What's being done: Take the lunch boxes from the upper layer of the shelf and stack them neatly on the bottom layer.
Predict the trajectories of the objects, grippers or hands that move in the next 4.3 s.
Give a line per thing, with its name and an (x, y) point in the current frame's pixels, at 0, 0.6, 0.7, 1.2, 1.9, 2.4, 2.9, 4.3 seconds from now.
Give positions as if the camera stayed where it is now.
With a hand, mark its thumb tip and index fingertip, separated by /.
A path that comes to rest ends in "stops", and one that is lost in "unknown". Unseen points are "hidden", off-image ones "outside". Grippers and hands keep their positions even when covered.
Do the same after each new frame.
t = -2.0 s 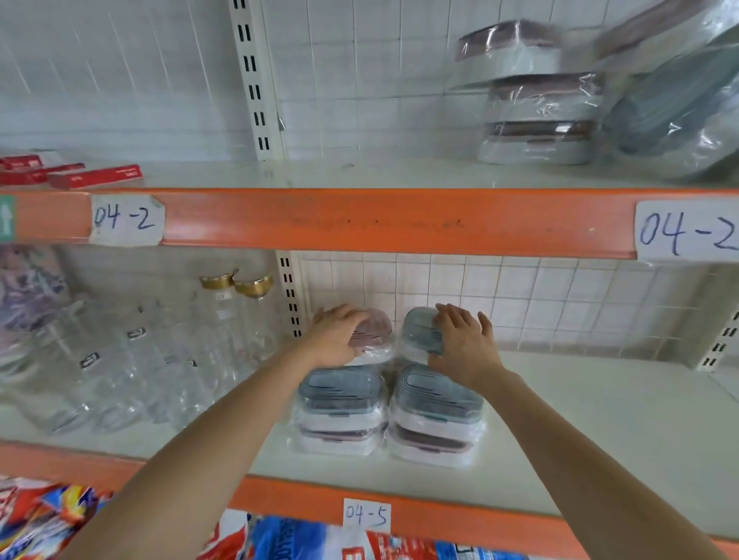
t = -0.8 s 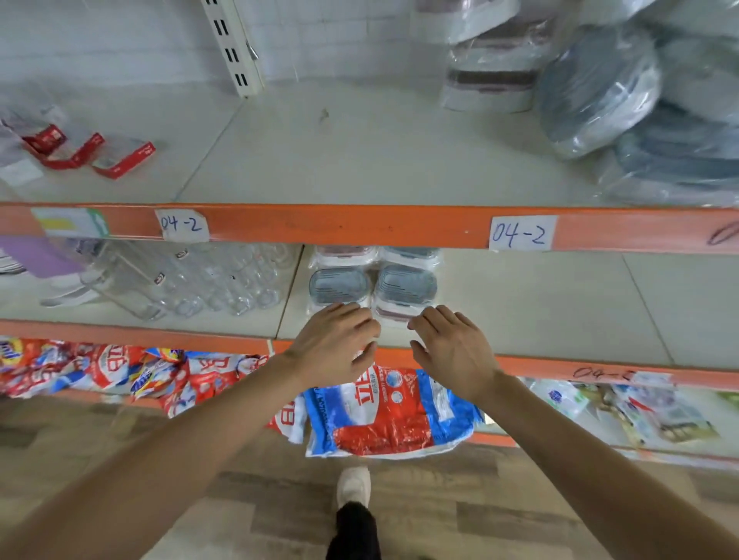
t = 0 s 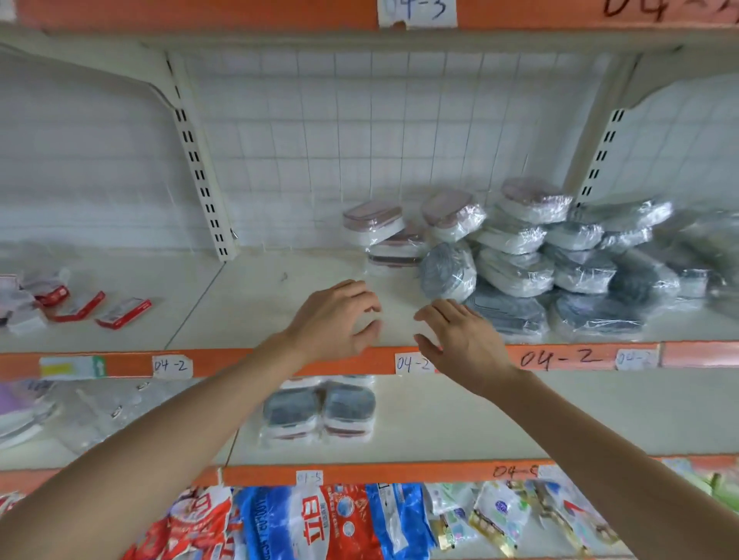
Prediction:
pink-lidded lunch box: (373, 223) (377, 220) (377, 221) (313, 238) (302, 283) (319, 391) (307, 481) (293, 401)
pink-lidded lunch box: (397, 244) (397, 244) (397, 244) (394, 236) (376, 257) (407, 360) (393, 456) (348, 392)
left hand: (381, 321)/(376, 313) (397, 214)/(364, 198) (393, 221)/(363, 200) (315, 251)/(307, 223) (306, 305)/(305, 250) (323, 428)/(315, 355) (310, 513)/(300, 451) (295, 408)/(294, 375)
right hand: (420, 336)/(423, 327) (412, 237)/(417, 226) (409, 228)/(414, 218) (384, 254)/(393, 217) (368, 285)/(372, 235) (398, 397)/(412, 326) (387, 490)/(386, 417) (349, 421)/(348, 388)

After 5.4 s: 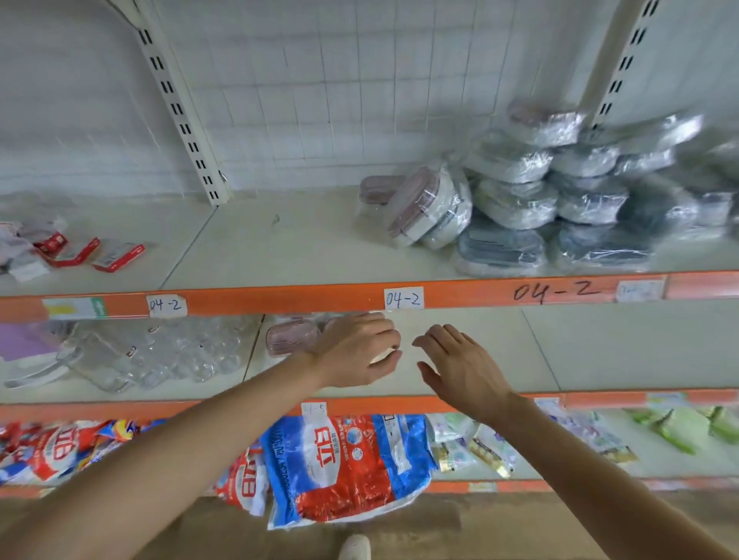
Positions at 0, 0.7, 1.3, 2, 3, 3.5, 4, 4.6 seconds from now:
pink-lidded lunch box: (417, 204) (421, 206) (316, 233) (310, 243) (428, 410) (432, 388) (415, 359) (405, 324)
blue-lidded lunch box: (449, 212) (453, 217) (397, 231) (383, 235) (497, 400) (484, 389) (466, 350) (454, 318)
left hand: (398, 348)/(388, 353) (424, 226)/(409, 172) (333, 242)/(313, 213) (328, 260)/(303, 212) (448, 452)/(421, 397) (442, 404)/(433, 369) (417, 389)/(421, 369) (414, 338)/(410, 317)
right hand: (425, 370)/(420, 349) (446, 219)/(454, 173) (391, 244)/(384, 197) (368, 242)/(382, 200) (543, 437)/(500, 383) (490, 400)/(486, 362) (479, 391)/(469, 368) (450, 340)/(451, 317)

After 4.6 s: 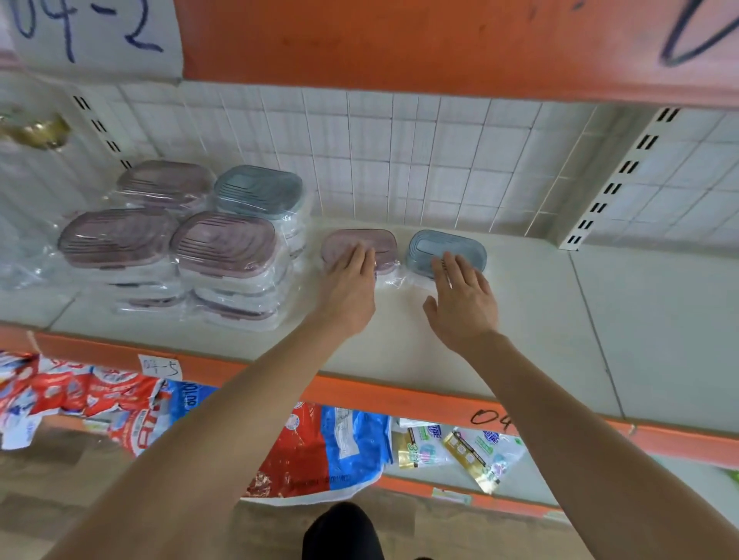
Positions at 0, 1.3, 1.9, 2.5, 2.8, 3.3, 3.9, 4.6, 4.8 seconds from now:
blue-lidded lunch box: (446, 255) hidden (459, 249) stops
right hand: (427, 289)/(437, 250) (456, 234)/(381, 128) unknown

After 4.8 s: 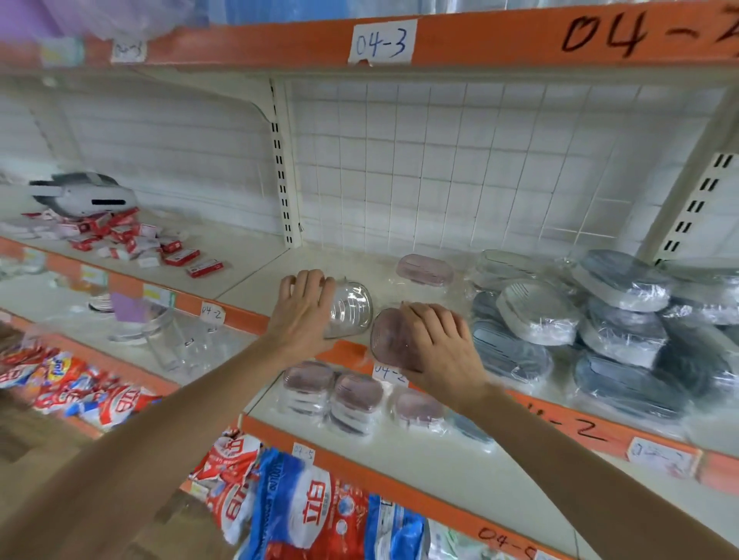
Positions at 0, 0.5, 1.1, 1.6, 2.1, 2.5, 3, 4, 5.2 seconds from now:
green-lidded lunch box: (341, 308) (373, 448) (412, 490) (408, 443) stops
pink-lidded lunch box: (403, 338) (454, 485) (469, 504) (465, 461) stops
pink-lidded lunch box: (424, 272) (424, 272) (424, 272) (424, 272) (424, 272) (424, 272) (424, 272) (416, 273) (355, 303)
green-lidded lunch box: (537, 312) (537, 312) (537, 312) (537, 312) (537, 312) (537, 312) (537, 312) (477, 276) (397, 348)
left hand: (336, 358)/(324, 288) (371, 500)/(367, 419) (406, 510)/(414, 467) (399, 455)/(408, 433) (404, 465)/(410, 443) (396, 478)/(390, 474) (421, 375)/(410, 372) (418, 284)/(419, 262) (360, 335)/(351, 279)
right hand: (402, 382)/(406, 310) (463, 548)/(460, 459) (458, 520)/(462, 478) (468, 510)/(458, 478) (452, 484)/(452, 458) (448, 507)/(439, 484) (476, 436)/(471, 408) (461, 294)/(476, 258) (412, 395)/(392, 320)

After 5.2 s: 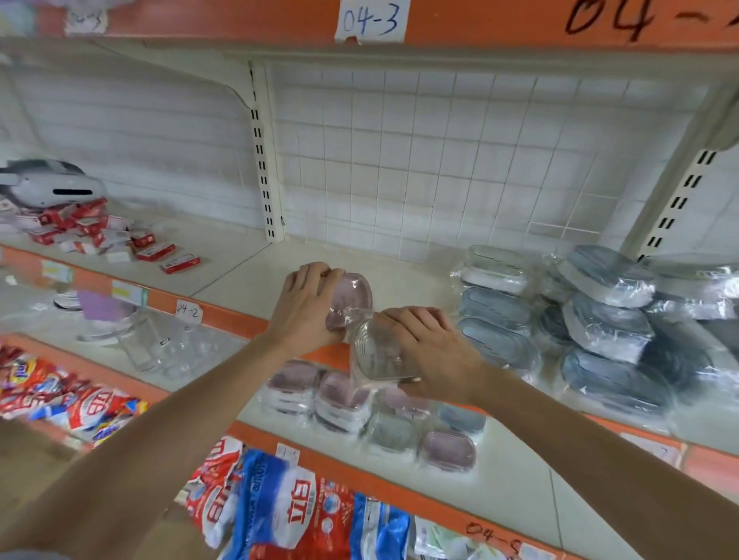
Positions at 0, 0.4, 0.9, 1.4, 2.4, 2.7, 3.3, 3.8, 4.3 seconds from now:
pink-lidded lunch box: (342, 301) (363, 428) (399, 501) (413, 425) (415, 397) stops
green-lidded lunch box: (387, 349) (446, 499) (506, 544) (469, 448) (463, 415) (469, 417) stops
blue-lidded lunch box: (500, 349) (500, 349) (500, 349) (500, 349) (500, 349) (500, 349) (500, 349) (499, 356) (419, 328)
left hand: (347, 334)/(337, 276) (359, 476)/(361, 391) (390, 553)/(390, 471) (413, 448)/(413, 407) (409, 408)/(420, 380) (417, 437)/(425, 429) (434, 488)/(422, 489) (510, 362)/(512, 336) (438, 342)/(425, 313)
right hand: (401, 396)/(381, 319) (469, 557)/(430, 455) outside/(487, 492) (463, 462)/(473, 423) (459, 421)/(461, 393) (460, 475)/(454, 455) (491, 543)/(486, 524) (571, 454)/(570, 439) (503, 322)/(502, 303)

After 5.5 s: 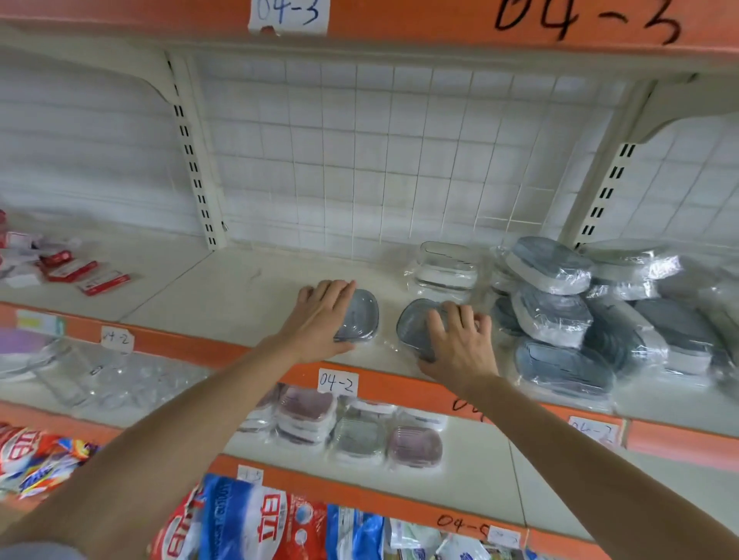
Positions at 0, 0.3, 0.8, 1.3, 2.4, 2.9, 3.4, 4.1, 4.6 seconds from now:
blue-lidded lunch box: (349, 315) (343, 362) (351, 526) (370, 450) (366, 431) stops
blue-lidded lunch box: (428, 327) (425, 364) (442, 517) (429, 456) (425, 439) stops
green-lidded lunch box: (447, 264) (447, 264) (447, 264) (447, 264) (447, 264) (447, 264) (447, 264) (428, 257) (358, 285)
left hand: (356, 349)/(350, 282) (345, 407)/(346, 328) outside/(357, 489) (370, 468)/(375, 428) (374, 479)/(370, 471) (431, 454)/(416, 458) (438, 311)/(433, 283) (432, 281)/(424, 239) (375, 298)/(356, 267)
right hand: (423, 371)/(436, 325) (429, 411)/(427, 337) outside/(438, 506) (431, 479)/(429, 436) (413, 483)/(403, 459) (477, 492)/(478, 482) (478, 331)/(471, 313) (466, 267)/(465, 256) (418, 296)/(435, 272)

